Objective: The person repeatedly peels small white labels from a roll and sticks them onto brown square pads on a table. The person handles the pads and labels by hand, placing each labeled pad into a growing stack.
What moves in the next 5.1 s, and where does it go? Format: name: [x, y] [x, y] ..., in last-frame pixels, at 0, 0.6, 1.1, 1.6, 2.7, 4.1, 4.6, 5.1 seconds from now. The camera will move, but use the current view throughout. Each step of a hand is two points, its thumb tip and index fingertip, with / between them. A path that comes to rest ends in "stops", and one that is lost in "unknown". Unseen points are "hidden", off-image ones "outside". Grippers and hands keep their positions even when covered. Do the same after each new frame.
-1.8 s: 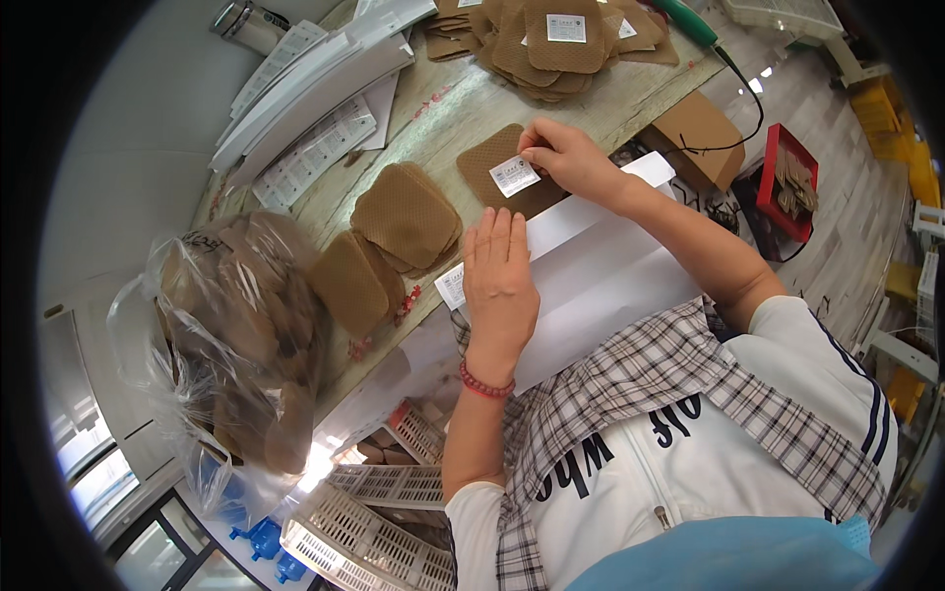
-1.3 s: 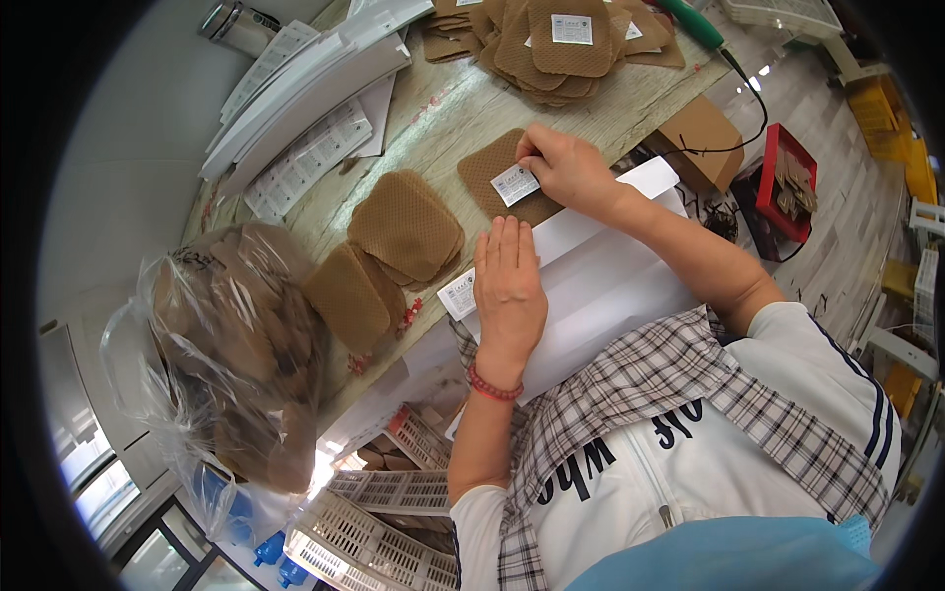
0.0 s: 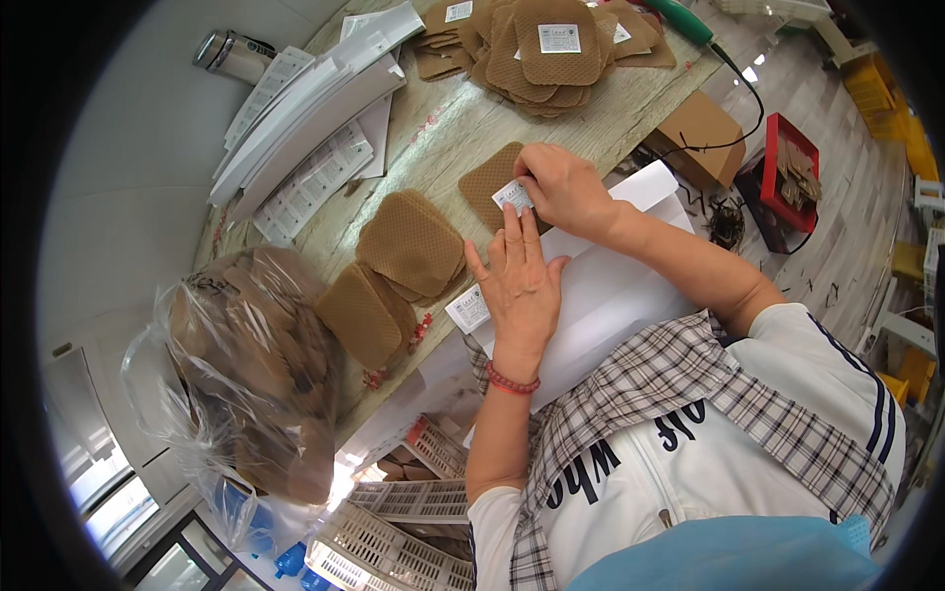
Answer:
brown square pad: [502, 188] [502, 188] [502, 188] [496, 182] [499, 172] [518, 44] stops
white label backing sheet: [588, 290] [588, 291] [588, 283] [585, 272] [582, 267] [569, 284] stops
small white label: [514, 197] [511, 199] [510, 194] [504, 189] [504, 167] [518, 41] stops
small white label: hidden hidden hidden hidden hidden [484, 273] [478, 274] [492, 183]
left hand: [561, 261]/[526, 211] [562, 260]/[527, 213] [554, 248]/[519, 205] [548, 234]/[511, 194] [533, 223]/[492, 195] [461, 276]/[464, 273] [452, 279]/[458, 269] [459, 280]/[460, 252]
right hand: [525, 178]/[527, 171] [525, 180]/[513, 160] [513, 156]/[516, 151] [501, 149]/[504, 142] [494, 158]/[493, 139] [510, 259]/[494, 254] [500, 270]/[499, 273] [503, 163]/[500, 165]

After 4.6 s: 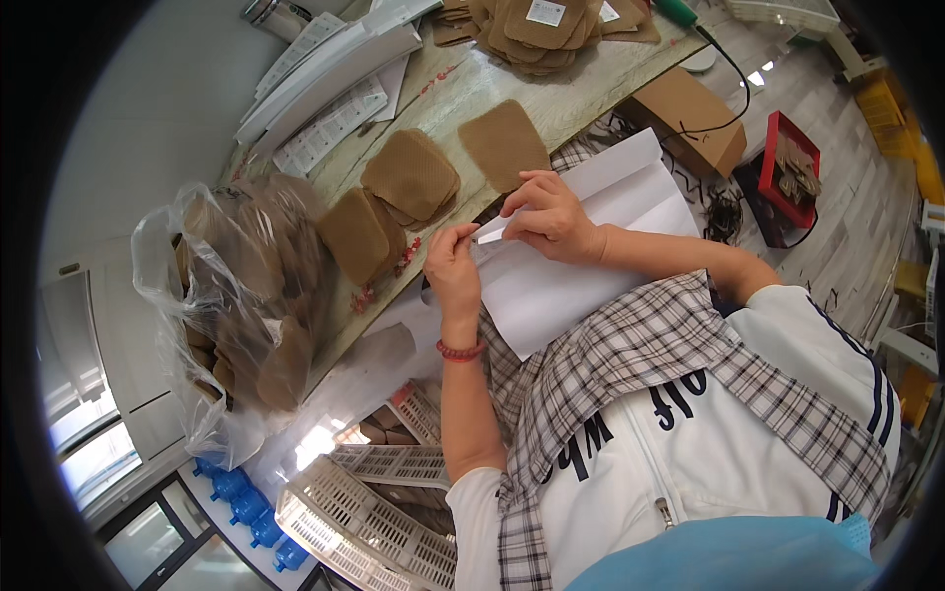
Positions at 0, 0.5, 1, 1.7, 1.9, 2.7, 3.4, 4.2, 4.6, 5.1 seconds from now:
brown square pad: [503, 143] [503, 143] [503, 143] [503, 143] [503, 143] [503, 143] [503, 143] [509, 144] [499, 118] [504, 52]
white label backing sheet: [579, 251] [576, 249] [580, 249] [581, 248] [581, 247] [580, 248] [581, 249] [582, 247] [568, 240] [562, 238]
small white label: [492, 233] [516, 139] [512, 147] [513, 144] [514, 144] [513, 144] [514, 144] [515, 144] [501, 117] [504, 50]
left hand: [465, 237]/[472, 229] [472, 235]/[476, 208] [515, 213]/[520, 184] [517, 211]/[519, 186] [520, 211]/[520, 184] [520, 210]/[518, 181] [530, 213]/[522, 170] [530, 210]/[517, 169] [519, 214]/[498, 176] [512, 240]/[490, 206]
right hand: [515, 233]/[513, 234] [530, 127]/[527, 130] [522, 135]/[526, 132] [523, 134]/[527, 132] [523, 134]/[527, 131] [523, 135]/[525, 132] [525, 137]/[526, 133] [530, 128]/[532, 102] [509, 98]/[522, 91] [394, 149]/[373, 114]

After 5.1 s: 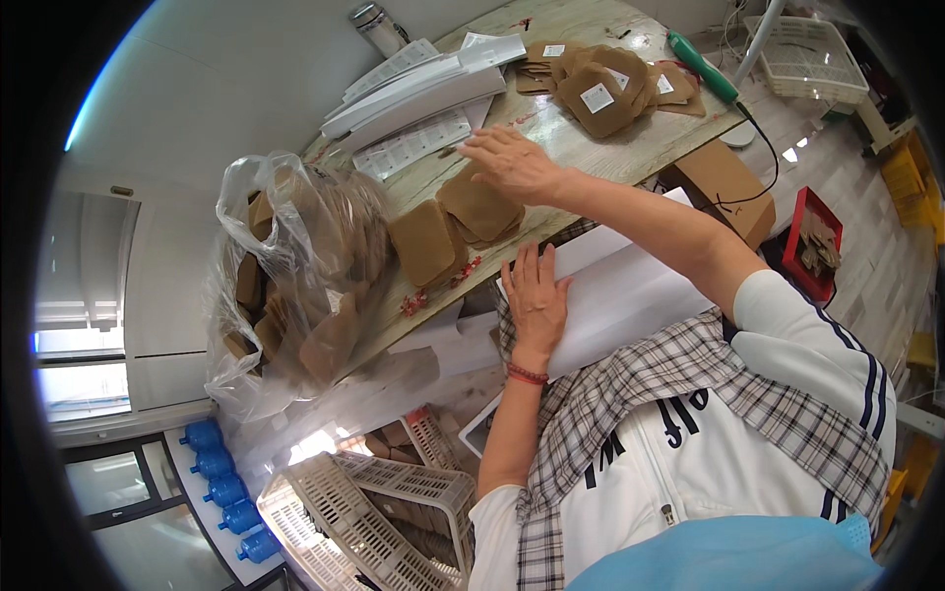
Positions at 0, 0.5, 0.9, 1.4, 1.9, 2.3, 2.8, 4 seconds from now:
brown square pad: [481, 199] [538, 189] stops
stack of brown square pads: [481, 205] [541, 196] stops
small white label: hidden hidden [512, 279] [515, 281] [527, 285] [542, 312] [547, 178] [545, 184]
left hand: [564, 280]/[550, 246] [526, 279]/[522, 262] [509, 282]/[507, 261] [509, 285]/[511, 267] [527, 284]/[528, 285] [526, 286]/[523, 287] [554, 244]/[552, 212] unknown
right hand: [474, 180]/[461, 144] [520, 194]/[512, 156] [533, 279]/[521, 267] [535, 290]/[527, 282] [534, 297]/[536, 296] [566, 331]/[561, 332] [554, 165]/[554, 165] [552, 172]/[553, 166]

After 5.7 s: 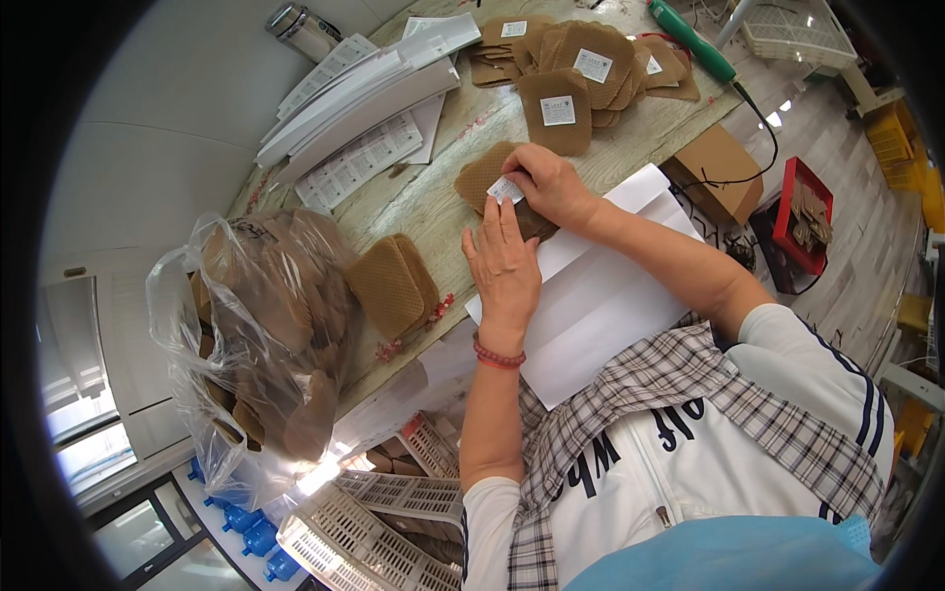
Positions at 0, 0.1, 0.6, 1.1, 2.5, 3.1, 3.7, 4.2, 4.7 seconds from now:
brown square pad: [499, 186] [499, 186] [499, 186] [499, 186] [502, 151] [550, 88] stops
white label backing sheet: [591, 288] [590, 288] [592, 291] [598, 292] [597, 307] [614, 323] [557, 506] [408, 443] [398, 398]
small white label: [505, 191] [505, 190] [504, 191] [507, 191] [504, 151] [552, 87] stops
left hand: [532, 241]/[508, 199] [532, 241]/[509, 201] [534, 244]/[514, 205] [533, 243]/[511, 206] [511, 223]/[474, 184] [520, 282]/[506, 255] [453, 378]/[455, 359] [427, 447]/[424, 445] [436, 390]/[441, 389]

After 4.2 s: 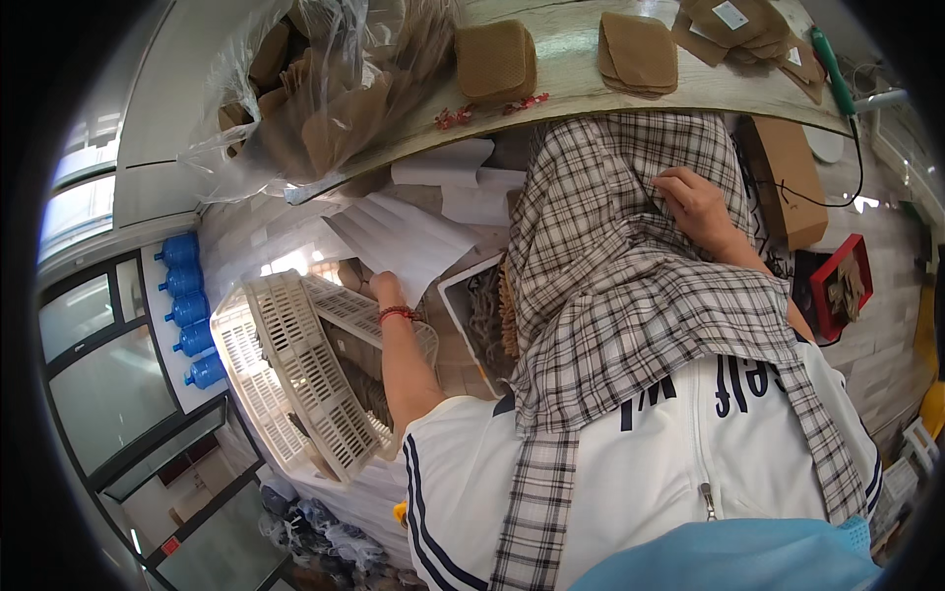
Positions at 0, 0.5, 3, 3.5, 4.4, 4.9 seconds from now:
white label backing sheet: [402, 241] [413, 193] [429, 184] [429, 184] hidden hidden
white sheet of printed labels: hidden hidden hidden outside [607, 210] [610, 197]
left hand: [394, 290]/[392, 287] [431, 237]/[434, 241] [467, 203]/[452, 198] [487, 193]/[500, 187] [498, 229]/[489, 226] [535, 233]/[532, 201]
right hand: [661, 192]/[653, 183] [661, 168]/[657, 160] unknown

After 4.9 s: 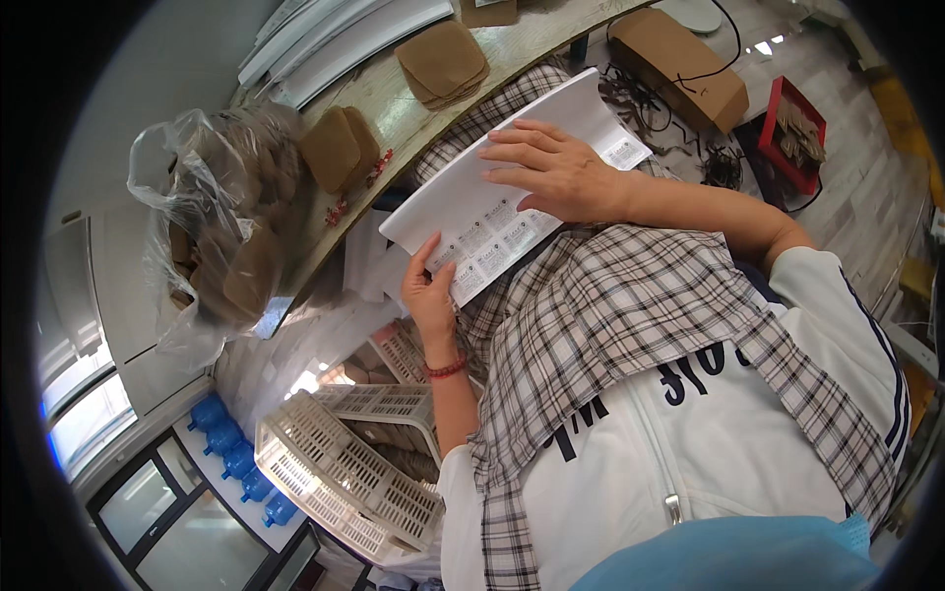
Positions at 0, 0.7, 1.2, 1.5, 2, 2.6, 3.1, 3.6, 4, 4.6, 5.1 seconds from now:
white sheet of printed labels: [509, 189] [535, 187] [557, 198] [550, 210] [550, 221] [561, 216] [570, 228] [571, 232] [578, 227] [608, 206] [616, 214]
small white label: hidden hidden hidden hidden [517, 204] [531, 211] [528, 217] [530, 200] [561, 126] [522, 72] [524, 83]
left hand: [454, 264]/[434, 233] [441, 271]/[423, 244] [430, 269]/[416, 246] [427, 265]/[423, 259] [448, 227]/[448, 228] [464, 243]/[458, 235] [499, 219]/[499, 213] [503, 213]/[502, 211] [504, 197]/[500, 198] [535, 160]/[530, 159] [540, 169]/[534, 166]
right hand: [522, 196]/[494, 172] [633, 144]/[618, 112] [660, 117]/[642, 101] [658, 135]/[664, 126] [638, 128]/[630, 112] [559, 191]/[545, 169] [548, 201]/[540, 194] [556, 206]/[552, 203] [589, 103]/[590, 100] [532, 51]/[537, 49] [532, 59]/[539, 61]

